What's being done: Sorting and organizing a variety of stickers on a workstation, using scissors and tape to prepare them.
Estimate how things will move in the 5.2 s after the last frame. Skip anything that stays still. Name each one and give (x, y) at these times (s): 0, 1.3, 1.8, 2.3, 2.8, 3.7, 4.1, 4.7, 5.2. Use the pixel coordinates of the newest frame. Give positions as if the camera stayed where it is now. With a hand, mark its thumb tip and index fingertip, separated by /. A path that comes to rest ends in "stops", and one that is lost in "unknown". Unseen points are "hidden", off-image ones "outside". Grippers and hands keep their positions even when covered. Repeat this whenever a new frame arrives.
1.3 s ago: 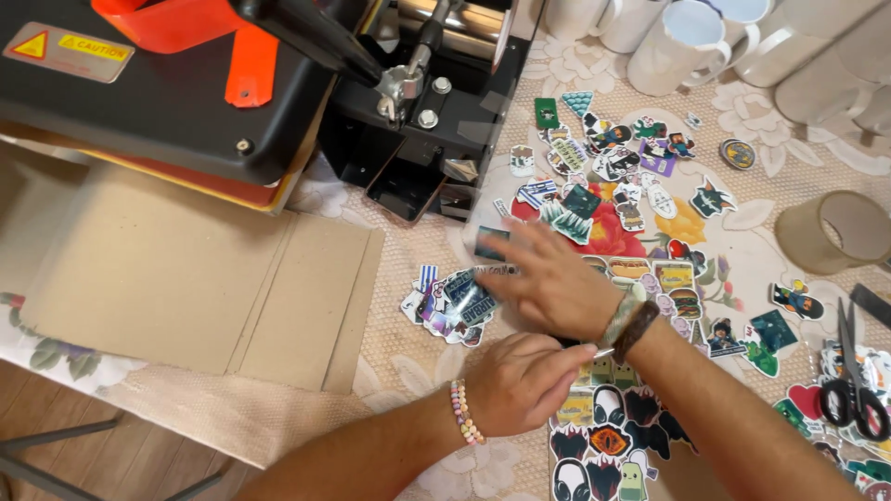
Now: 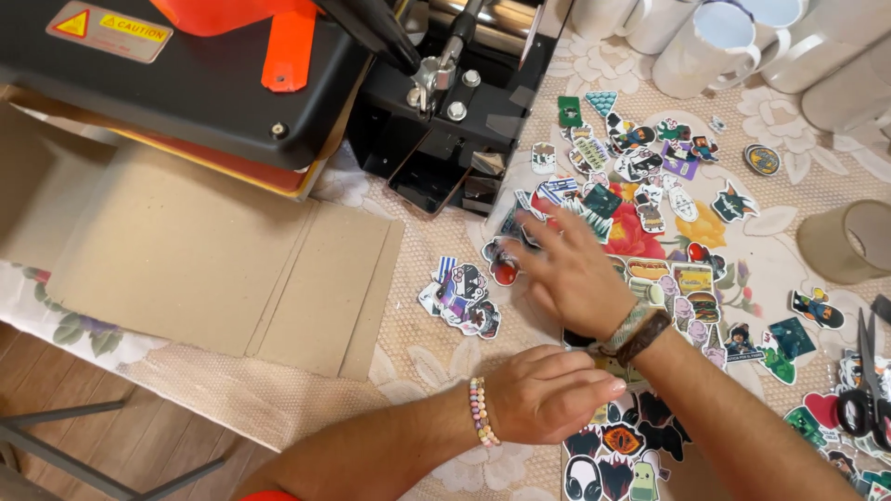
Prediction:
black headphones sticker with white backing: hidden hidden hidden hidden (456, 294) (611, 325) (685, 421) (704, 459) (702, 462)
left hand: (598, 396)/(617, 385) (601, 401)/(614, 389) (598, 403)/(612, 389) (607, 446)/(617, 444) (606, 432)/(602, 490) (599, 417)/(603, 487) (663, 470)/outside (669, 488)/outside (663, 488)/outside
right hand: (533, 284)/(501, 252) (492, 279)/(496, 262) (494, 266)/(494, 245) (467, 323)/(460, 295) (458, 324)/(448, 282) (624, 344)/(623, 332) (713, 453)/(710, 406) (708, 463)/(697, 427) (714, 465)/(699, 431)

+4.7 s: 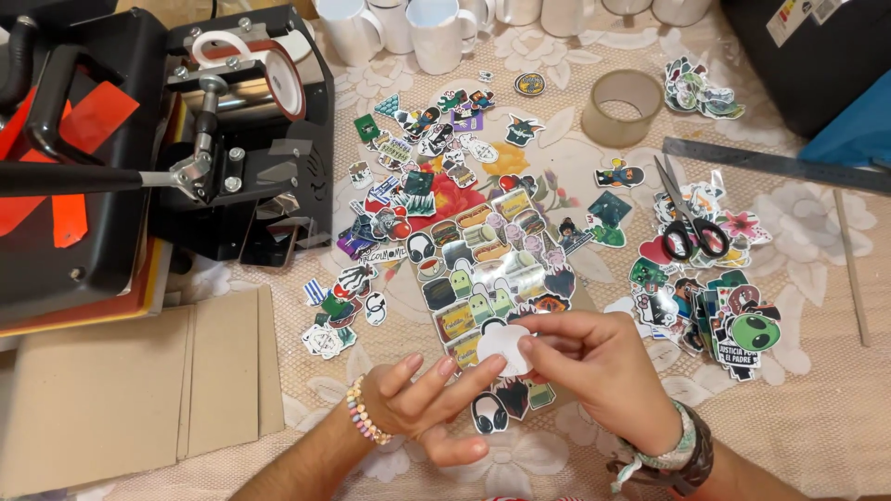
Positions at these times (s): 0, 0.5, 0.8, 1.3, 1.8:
black headphones sticker with white backing: (505, 349) (506, 352) (509, 349) (570, 332) (579, 356)
left hand: (494, 385)/(483, 441) (479, 388)/(466, 414) (485, 353)/(429, 329) (551, 329)/(507, 245) (525, 365)/(519, 293)
right hand: (521, 350)/(514, 327) (522, 349)/(511, 329) (523, 339)/(510, 308) (599, 334)/(598, 323) (594, 358)/(597, 330)

